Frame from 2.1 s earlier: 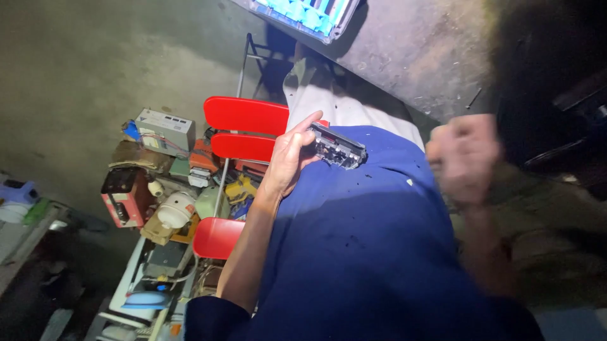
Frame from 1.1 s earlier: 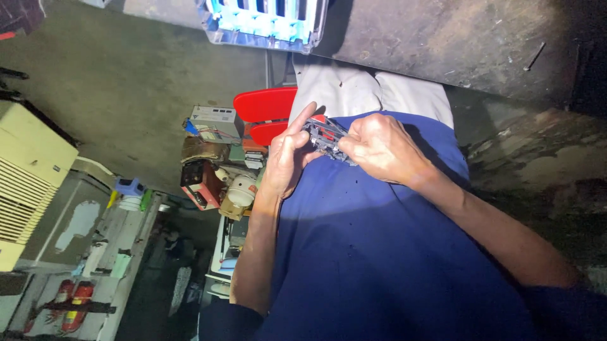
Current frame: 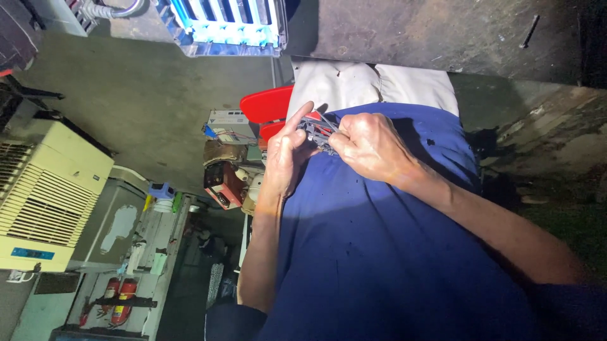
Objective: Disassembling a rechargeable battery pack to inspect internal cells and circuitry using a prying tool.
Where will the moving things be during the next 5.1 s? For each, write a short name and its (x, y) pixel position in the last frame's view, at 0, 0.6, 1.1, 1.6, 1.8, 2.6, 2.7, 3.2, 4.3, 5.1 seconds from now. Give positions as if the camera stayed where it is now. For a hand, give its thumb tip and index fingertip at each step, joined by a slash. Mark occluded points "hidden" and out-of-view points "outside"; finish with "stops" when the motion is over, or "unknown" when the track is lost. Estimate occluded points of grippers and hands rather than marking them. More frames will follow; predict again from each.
left hand: (305, 131)/(312, 98) (308, 136)/(314, 103) (308, 139)/(312, 106) (312, 137)/(315, 101) (307, 141)/(311, 108) (306, 144)/(310, 111) (305, 144)/(309, 112) (305, 140)/(308, 111) (306, 136)/(310, 109) (310, 140)/(315, 111)

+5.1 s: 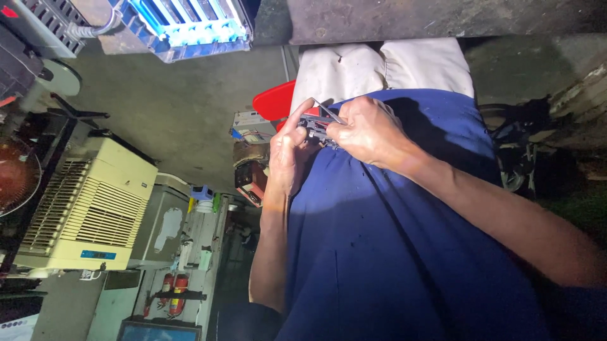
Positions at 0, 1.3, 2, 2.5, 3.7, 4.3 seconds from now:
metal tweezers: (332, 115) (334, 107) (333, 100) (339, 96) (334, 102) (335, 122)
left hand: (305, 135)/(311, 104) (302, 135)/(314, 111) (303, 121)/(320, 96) (306, 122)/(321, 96) (304, 123)/(318, 97) (309, 129)/(320, 100)
right hand: (335, 129)/(345, 140) (331, 125)/(349, 137) (329, 113)/(346, 128) (332, 113)/(350, 124) (333, 119)/(344, 130) (333, 124)/(354, 135)

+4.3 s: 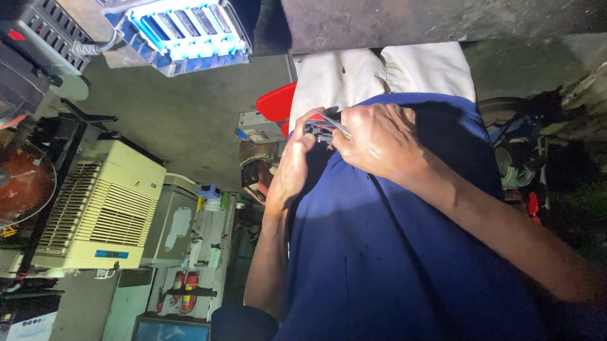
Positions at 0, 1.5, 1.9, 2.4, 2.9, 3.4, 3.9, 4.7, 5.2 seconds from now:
left hand: (312, 134)/(323, 104) (309, 148)/(320, 113) (307, 149)/(317, 114) (307, 145)/(317, 112) (306, 144)/(315, 112) (308, 141)/(319, 108) (308, 141)/(318, 111) (312, 141)/(321, 109) (310, 150)/(318, 110)
right hand: (336, 129)/(357, 138) (322, 133)/(342, 141) (324, 133)/(346, 142) (326, 132)/(343, 144) (333, 132)/(346, 145) (332, 132)/(343, 142) (338, 130)/(349, 139) (332, 133)/(347, 144) (340, 134)/(352, 144)

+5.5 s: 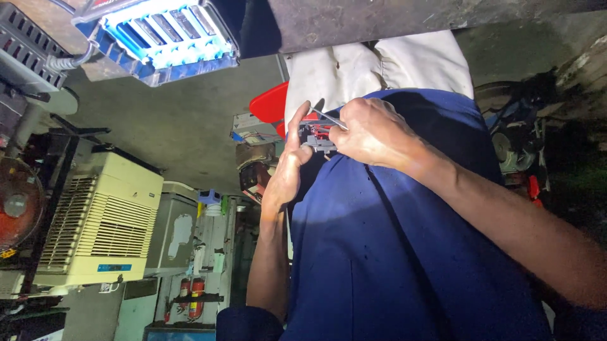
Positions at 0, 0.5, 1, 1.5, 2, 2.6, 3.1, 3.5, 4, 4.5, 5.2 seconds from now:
black battery cover with red latch: (320, 126) (321, 81) (346, 24) (343, 37) (331, 36) (316, 82) (318, 123) (326, 130) (326, 131) (316, 127) (289, 109)
black molded inner battery plate: (321, 143) (339, 93) outside outside outside outside outside stops
metal tweezers: (333, 119) outside outside hidden hidden outside stops
left hand: (312, 151)/(310, 97) (285, 122)/(272, 54) (354, 107)/(274, 12) (353, 97)/(274, 22) (338, 91)/(260, 23) (316, 147)/(258, 55) (310, 160)/(283, 69) (317, 165)/(294, 83) (295, 156)/(291, 90) (281, 123)/(267, 120) (270, 103)/(266, 101)
right hand: (335, 131)/(350, 142) (507, 20)/(522, 59) outside (425, 23)/outside (360, 65)/(335, 51) unknown

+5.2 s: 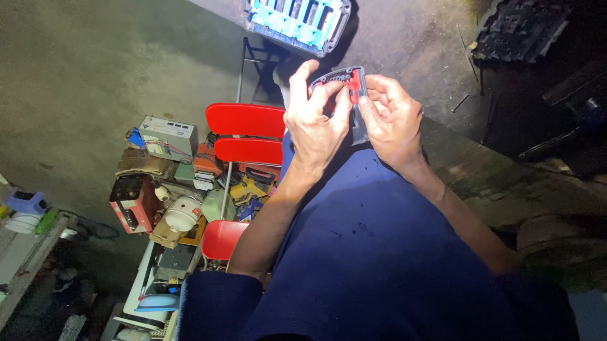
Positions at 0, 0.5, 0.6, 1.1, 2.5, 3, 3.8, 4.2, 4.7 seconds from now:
black battery cover with red latch: (349, 99) (352, 85) (353, 85) (356, 82) (326, 126) (314, 136) (322, 121) (312, 118) (302, 129)
metal tweezers: (470, 60) (470, 60) (470, 60) (470, 60) hidden hidden (475, 31) (420, 62) (357, 98)
left hand: (343, 88)/(341, 86) (345, 76)/(344, 73) (347, 76)/(346, 73) (350, 76)/(347, 68) (338, 150)/(327, 73) (305, 133)/(302, 83) (286, 94)/(332, 79) (280, 90)/(322, 82) (292, 93)/(317, 97)
right hand: (361, 98)/(365, 78) (363, 89)/(369, 69) (365, 87)/(371, 67) (366, 82)/(368, 59) (340, 118)/(321, 98) (323, 121)/(327, 94) (456, 57)/(464, 57) (418, 86)/(416, 84) (335, 122)/(331, 96)

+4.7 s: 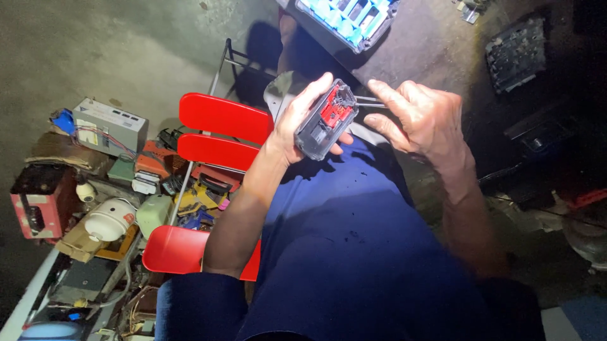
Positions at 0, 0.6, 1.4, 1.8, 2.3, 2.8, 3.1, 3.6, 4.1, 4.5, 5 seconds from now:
black battery cover with red latch: (326, 119) (323, 121) (324, 119) (324, 118) (324, 121) (321, 123) (319, 122) (321, 116) (341, 122) (356, 110) (364, 102)
metal tweezers: (375, 102) (357, 114) (350, 107) (347, 106) (345, 110) (341, 117) (337, 115) (370, 107) (379, 91) (385, 85) (400, 82)
left hand: (330, 79)/(344, 92) (335, 81)/(350, 101) (336, 78)/(350, 105) (335, 78)/(347, 106) (339, 81)/(347, 112) (336, 84)/(342, 117) (334, 85)/(341, 114) (316, 77)/(349, 95) (346, 104)/(363, 80) (360, 114)/(377, 80) (378, 114)/(394, 68)
right hand: (372, 113)/(370, 89) (367, 104)/(360, 106) (374, 87)/(355, 99) (366, 87)/(353, 97) (369, 93)/(352, 102) (348, 100)/(355, 114) (351, 99)/(348, 108) (374, 108)/(374, 100) (352, 100)/(364, 90) (360, 101)/(369, 87) (374, 93)/(384, 82)

